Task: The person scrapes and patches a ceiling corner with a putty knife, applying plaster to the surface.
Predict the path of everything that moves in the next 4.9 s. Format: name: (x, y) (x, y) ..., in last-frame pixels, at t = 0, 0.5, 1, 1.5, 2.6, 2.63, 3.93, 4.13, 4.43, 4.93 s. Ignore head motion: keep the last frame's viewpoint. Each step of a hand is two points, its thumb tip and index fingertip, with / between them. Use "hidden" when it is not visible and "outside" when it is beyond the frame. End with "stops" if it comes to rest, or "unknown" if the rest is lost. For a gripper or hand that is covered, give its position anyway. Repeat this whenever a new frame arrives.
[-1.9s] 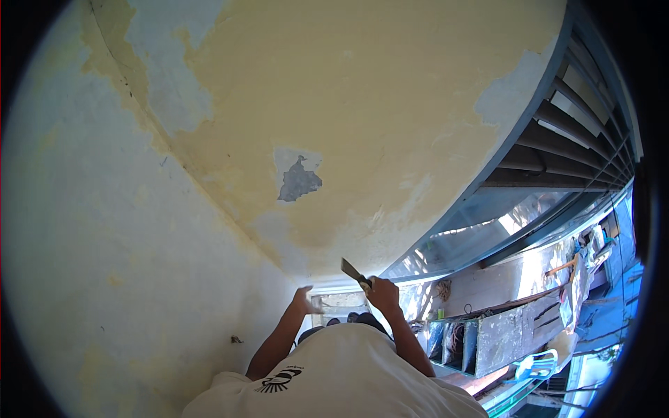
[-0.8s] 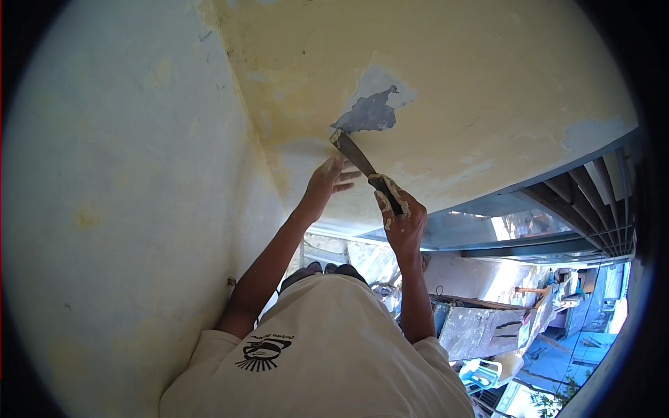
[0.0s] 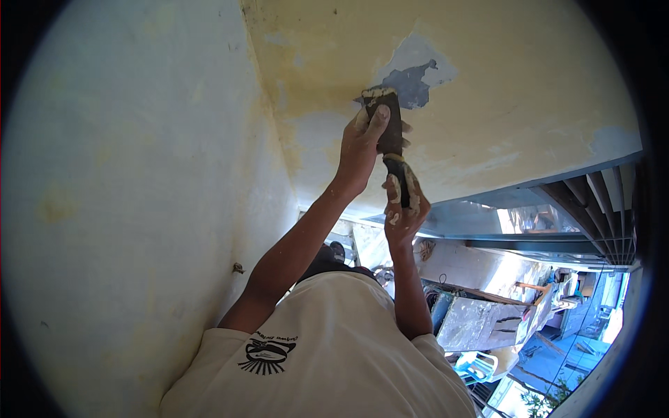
black-handled putty knife: (392, 150) (414, 142) (403, 138) (397, 146) (376, 151) (378, 150) (376, 153) (386, 145) (383, 147) (366, 153)
left hand: (383, 104)/(393, 107) (392, 96)/(409, 100) (375, 93)/(396, 98) (373, 97)/(394, 110) (358, 105)/(375, 118) (358, 105)/(375, 118) (364, 102)/(380, 116) (371, 98)/(388, 110) (371, 97)/(387, 109) (359, 103)/(375, 116)
right hand: (390, 181)/(398, 170) (421, 178)/(432, 167) (415, 175)/(425, 167) (408, 179)/(414, 168) (387, 186)/(395, 170) (387, 187)/(395, 171) (381, 183)/(387, 175) (381, 182)/(388, 172) (377, 184)/(387, 177) (366, 183)/(371, 172)

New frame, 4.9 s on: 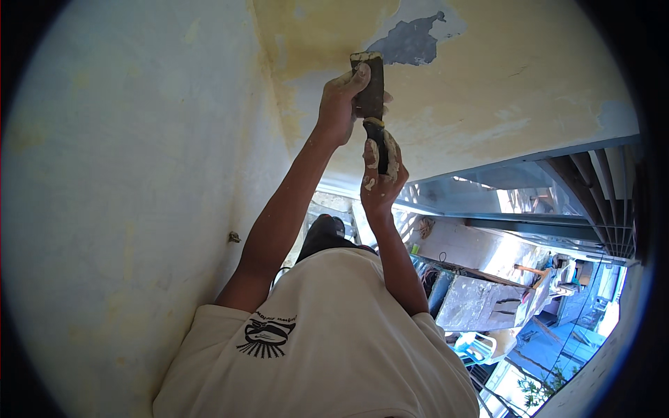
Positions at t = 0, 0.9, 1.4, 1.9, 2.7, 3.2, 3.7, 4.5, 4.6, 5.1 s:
black-handled putty knife: (372, 116) (369, 117) (364, 116) (366, 113) (371, 105) (374, 101) (375, 99) (380, 86) (381, 92) (383, 73)
left hand: (365, 64)/(381, 79) (380, 72)/(383, 87) (376, 70)/(379, 84) (378, 67)/(381, 82) (385, 56)/(387, 72) (387, 56)/(388, 70) (394, 54)/(393, 70) (397, 40)/(397, 60) (396, 38)/(397, 58) (397, 31)/(391, 45)
right hand: (371, 148)/(377, 137) (366, 139)/(357, 135) (362, 139)/(353, 136) (364, 136)/(355, 133) (369, 130)/(358, 127) (373, 125)/(360, 124) (376, 124)/(361, 123) (376, 116)/(367, 107) (378, 116)/(367, 107) (381, 107)/(367, 99)

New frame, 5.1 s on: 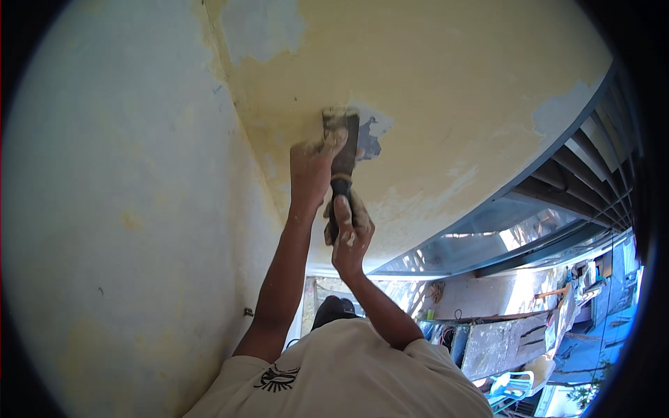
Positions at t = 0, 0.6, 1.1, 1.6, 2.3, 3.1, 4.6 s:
black-handled putty knife: (342, 172) (344, 169) (341, 166) (336, 107) (383, 283) (363, 182) (359, 180)
left hand: (346, 138)/(346, 147) (349, 131)/(351, 138) (347, 125)/(349, 131) (341, 60)/(346, 74) (319, 301)/(314, 299) (336, 151)/(354, 152) (326, 141)/(339, 144)
right hand: (343, 199)/(335, 194) (344, 196)/(336, 189) (340, 195)/(332, 193) (333, 149)/(331, 136) (385, 289)/(389, 288) (381, 211)/(385, 200) (370, 203)/(372, 189)

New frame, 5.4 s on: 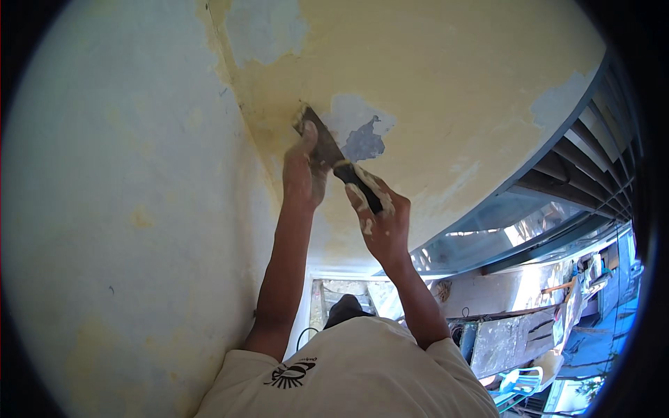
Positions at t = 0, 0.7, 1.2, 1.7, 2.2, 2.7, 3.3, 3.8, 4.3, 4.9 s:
black-handled putty knife: (338, 161) (353, 179) (343, 176) (344, 177) (348, 175) (360, 170) (334, 162) (324, 178) (330, 179) (307, 154)
left hand: (308, 124)/(326, 127) (315, 149)/(329, 148) (313, 152)/(328, 152) (303, 151)/(319, 148) (306, 155)/(318, 148) (339, 129)/(351, 138) (317, 124)/(327, 130) (310, 130)/(314, 132) (312, 133)/(326, 141) (287, 112)/(303, 117)
right hand: (356, 194)/(361, 177) (368, 206)/(373, 187) (372, 207)/(375, 192) (366, 207)/(369, 189) (363, 200)/(369, 184) (369, 197)/(371, 184) (344, 194)/(344, 183) (329, 205)/(331, 192) (337, 205)/(340, 191) (316, 190)/(320, 175)

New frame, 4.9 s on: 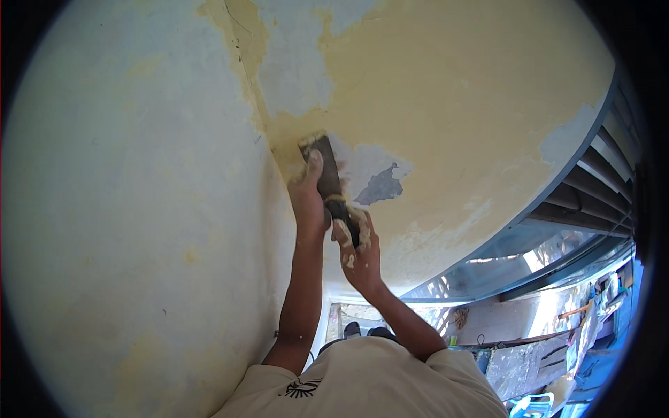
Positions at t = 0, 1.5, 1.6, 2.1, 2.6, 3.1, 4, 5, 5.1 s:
black-handled putty knife: (332, 194) (353, 213) (356, 221) (327, 200) (337, 205) (328, 212) (328, 212) (329, 185) (325, 182)
left hand: (315, 156)/(330, 158) (332, 184)/(349, 192) (334, 186)/(351, 196) (302, 168)/(319, 170) (318, 166)/(333, 173) (317, 173)/(325, 181) (316, 164)/(328, 171) (315, 136)/(326, 146) (310, 139)/(320, 146)
right hand: (340, 227)/(344, 213) (366, 243)/(368, 234) (366, 248)/(368, 241) (345, 232)/(348, 221) (347, 233)/(349, 219) (331, 237)/(339, 221) (330, 238)/(341, 215) (333, 217)/(340, 193) (326, 217)/(333, 193)

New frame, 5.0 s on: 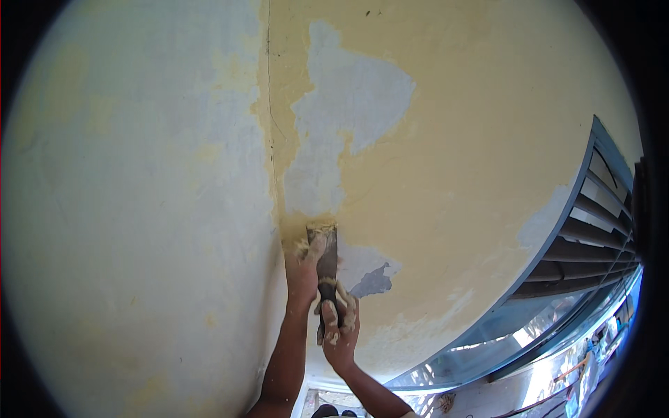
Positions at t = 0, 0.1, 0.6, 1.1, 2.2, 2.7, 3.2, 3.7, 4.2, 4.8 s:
black-handled putty knife: (327, 277) (324, 274) (330, 281) (330, 281) (349, 300) (353, 284) (333, 281) (327, 268) (337, 282) (329, 273)
left hand: (320, 233)/(328, 242) (314, 234)/(323, 241) (321, 238)/(332, 248) (323, 238)/(329, 242) (330, 400)/(333, 397) (343, 299)/(343, 291) (329, 260)/(327, 246) (320, 245)/(316, 230) (330, 256)/(328, 241) (320, 246)/(315, 231)
right hand: (328, 305)/(336, 285) (322, 304)/(330, 284) (330, 309)/(341, 288) (332, 309)/(340, 288) (365, 316)/(368, 307) (368, 315)/(372, 300) (345, 313)/(350, 305) (345, 301)/(349, 291) (348, 309)/(352, 296) (346, 305)/(348, 292)

